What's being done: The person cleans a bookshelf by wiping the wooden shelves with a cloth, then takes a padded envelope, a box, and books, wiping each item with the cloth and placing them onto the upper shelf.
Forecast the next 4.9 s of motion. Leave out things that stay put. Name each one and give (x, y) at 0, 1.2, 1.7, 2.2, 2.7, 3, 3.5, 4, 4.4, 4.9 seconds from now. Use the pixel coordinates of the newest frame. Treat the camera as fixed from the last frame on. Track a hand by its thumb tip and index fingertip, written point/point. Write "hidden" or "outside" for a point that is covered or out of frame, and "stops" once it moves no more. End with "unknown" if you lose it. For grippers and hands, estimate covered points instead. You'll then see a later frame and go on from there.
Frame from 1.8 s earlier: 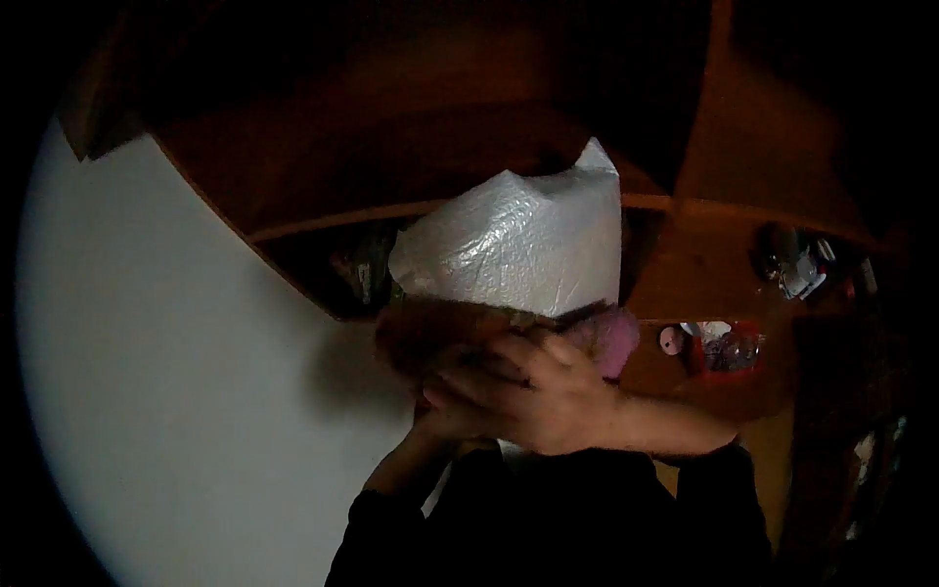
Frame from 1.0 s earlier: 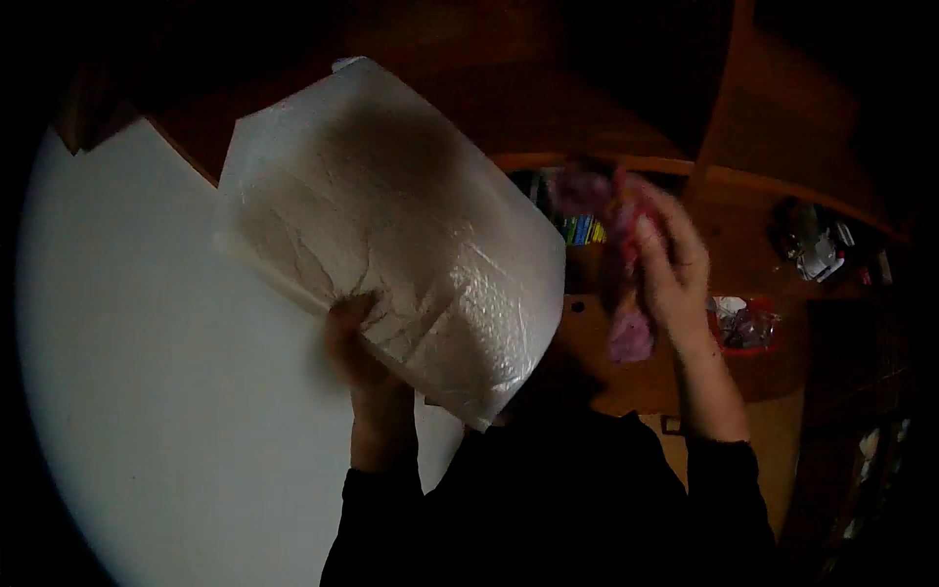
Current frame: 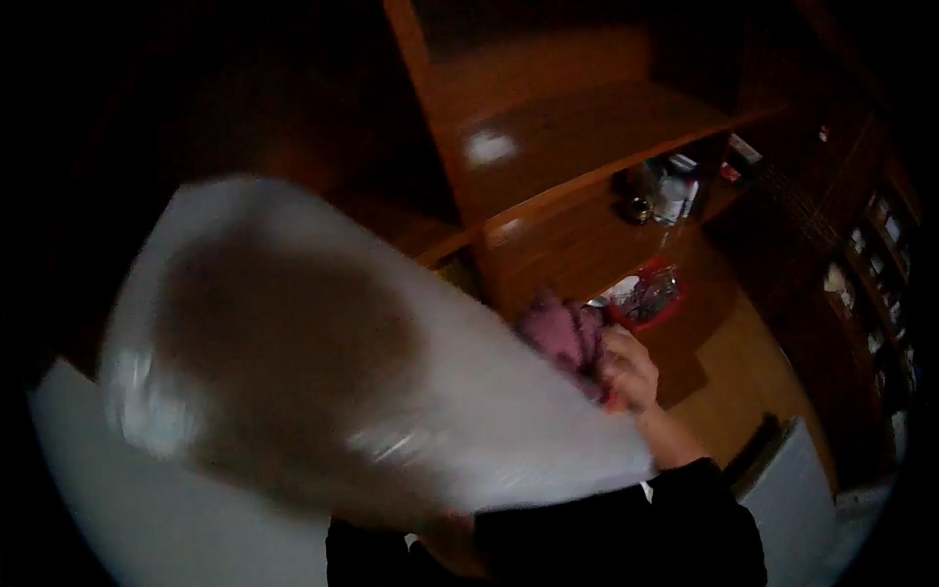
silver padded envelope: (345, 367) (706, 241) (710, 215) stops
pink cleaning cloth: (569, 340) (752, 484) (754, 501) (665, 528) (663, 523) (606, 550) (605, 551) (652, 535) outside outside
purple-fronted comic book: hidden hidden hidden hidden (461, 488) (517, 525) (523, 586) (513, 586) (516, 560) (545, 585)
left hand: (542, 550)/(528, 437) (732, 450)/(734, 408) (600, 541)/(599, 516) (364, 404)/(342, 383) (482, 532)/(467, 500) (552, 567)/(532, 539) outside/(506, 566) outside/(508, 544) outside/(515, 554) outside/(527, 549)
right hand: (577, 382)/(589, 361) (811, 443)/(781, 408) (776, 471)/(761, 437) (682, 520)/(677, 477) (681, 496)/(670, 466) (596, 509)/(579, 481) (589, 564)/(569, 526) (654, 529)/(644, 487) outside (551, 585)/(524, 582)

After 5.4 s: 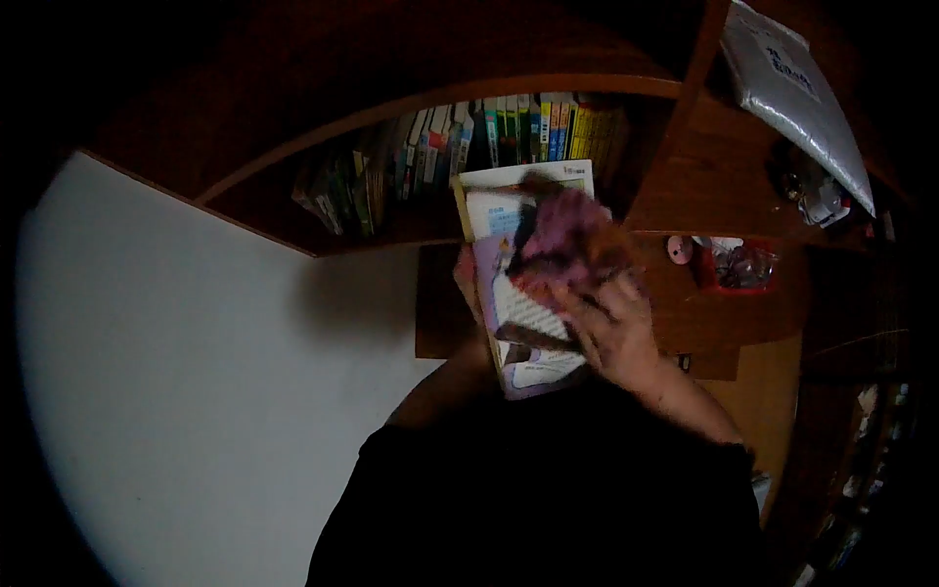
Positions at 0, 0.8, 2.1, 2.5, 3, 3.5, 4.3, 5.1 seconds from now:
pink cleaning cloth: (569, 249) (729, 295) (650, 297) (653, 302) (685, 296) (655, 297) (633, 327) (559, 282)
purple-fronted comic book: (548, 294) (551, 276) (570, 307) (587, 304) (591, 297) (575, 270) (553, 257) (502, 223)
right hand: (581, 309)/(563, 272) (782, 286)/(760, 250) (639, 269)/(664, 230) (655, 267)/(675, 237) (717, 254)/(693, 223) (625, 310)/(642, 248) (609, 358)/(599, 278) (569, 351)/(567, 276)

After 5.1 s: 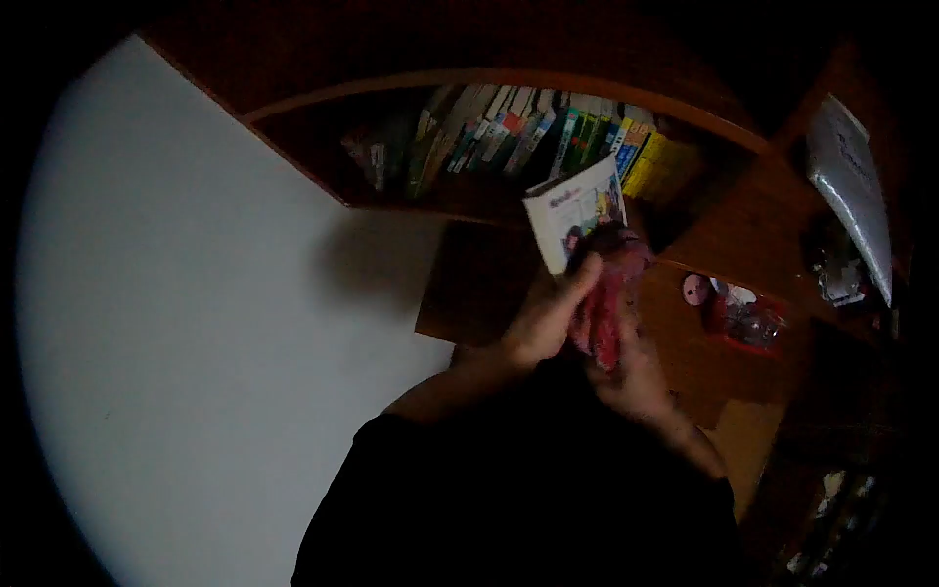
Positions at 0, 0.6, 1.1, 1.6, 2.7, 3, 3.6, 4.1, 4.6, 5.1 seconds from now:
pink cleaning cloth: (606, 291) (637, 282) (597, 267) (599, 295) (604, 242) (638, 244) (665, 307) (680, 325) (697, 341) (730, 365)
purple-fronted comic book: (572, 217) (571, 235) (551, 216) (568, 221) (573, 328) (550, 268) (559, 239) (580, 195) outside outside
left hand: (593, 258)/(604, 238) (563, 267)/(589, 237) (533, 232)/(577, 223) (532, 229)/(588, 225) (556, 297)/(584, 275) (518, 268)/(552, 251) (466, 222)/(530, 191) (513, 199)/(498, 149) outside unknown
right hand: (596, 360)/(616, 287) (616, 314)/(656, 250) (585, 327)/(599, 253) (590, 368)/(582, 309) (580, 303)/(630, 239) (604, 282)/(604, 270) (632, 336)/(630, 310) (627, 348)/(645, 310) (672, 361)/(692, 329) (711, 372)/(724, 361)

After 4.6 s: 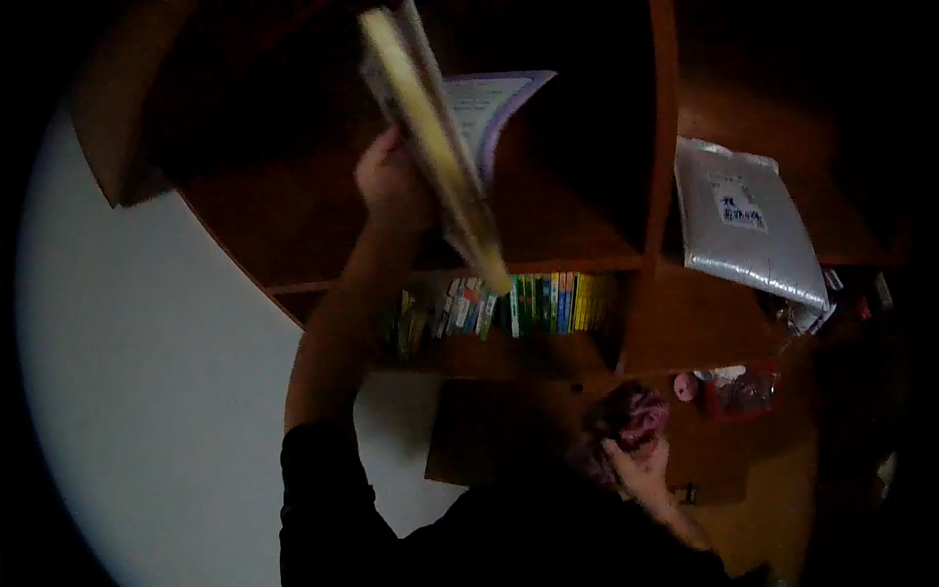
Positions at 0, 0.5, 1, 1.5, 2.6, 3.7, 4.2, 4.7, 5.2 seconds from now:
pink cleaning cloth: (624, 426) (673, 436) (665, 425) (654, 423) (638, 440) (605, 419) (596, 450) (591, 446) (583, 438)
purple-fronted comic book: (437, 139) (570, 113) (604, 135) (613, 117) (612, 110) (529, 149) stops
left hand: (397, 139)/(424, 116) (535, 71)/(549, 69) (591, 88)/(592, 85) (628, 193)/(607, 142) (615, 188)/(608, 149) (343, 326)/(339, 321) (356, 308)/(346, 301) (363, 305)/(356, 295) (337, 319)/(326, 309)
right hand: (604, 446)/(619, 418) (654, 446)/(667, 435) (647, 438)/(663, 423) (634, 443)/(651, 427) (626, 457)/(637, 444) (617, 443)/(604, 436) (614, 453)/(612, 463) (606, 468)/(602, 468) (601, 454)/(595, 462)

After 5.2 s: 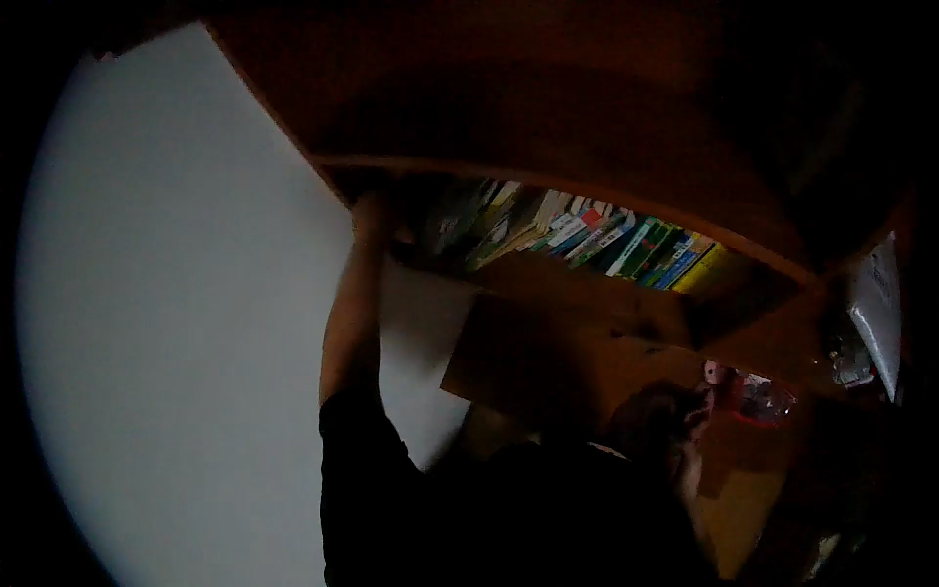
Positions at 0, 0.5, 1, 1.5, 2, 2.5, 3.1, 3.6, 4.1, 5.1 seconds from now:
pink cleaning cloth: (663, 421) (630, 362) (707, 377) (648, 434) (669, 370) (634, 412) (680, 379) (705, 346) (640, 412) (706, 390)
orange flashcard box: (403, 220) (544, 350) (640, 387) hidden hidden hidden hidden hidden (644, 362) (644, 445)
left hand: (404, 206)/(391, 192) (493, 359)/(503, 343) (608, 360)/(645, 367) unknown
right hand: (676, 445)/(666, 450) (639, 378)/(620, 372) (679, 387)/(682, 374) (639, 480)/(661, 434) (669, 402)/(690, 365) (634, 452)/(651, 424) (664, 434)/(705, 382) (698, 388)/(747, 341) (630, 466)/(655, 418) (704, 411)/(698, 394)

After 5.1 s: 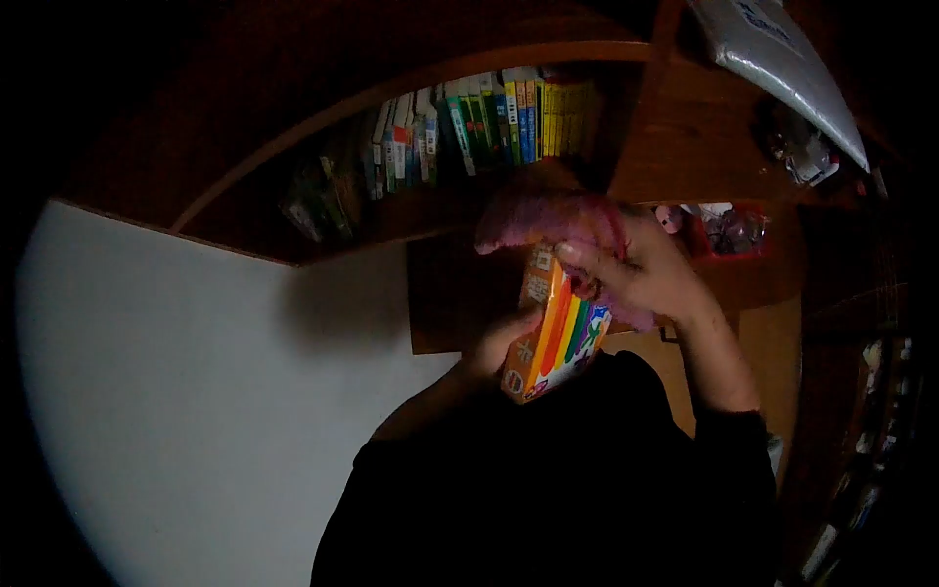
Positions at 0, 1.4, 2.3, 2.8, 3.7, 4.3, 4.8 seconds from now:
pink cleaning cloth: (565, 232) (571, 272) (581, 306) (548, 282) (626, 274) (602, 270) (567, 257)
orange flashcard box: (558, 323) (544, 338) (537, 345) (549, 348) (539, 308) (577, 324) (592, 331)
left hand: (531, 307)/(563, 302) (526, 324)/(534, 287) (538, 333)/(539, 287) (542, 329)/(553, 283) (498, 292)/(494, 282) (549, 322)/(540, 272) (590, 313)/(592, 279)
right hand: (569, 257)/(565, 240) (580, 313)/(572, 271) (607, 349)/(585, 329) (565, 322)/(554, 306) (627, 295)/(610, 279) (639, 312)/(621, 288) (586, 296)/(573, 282)

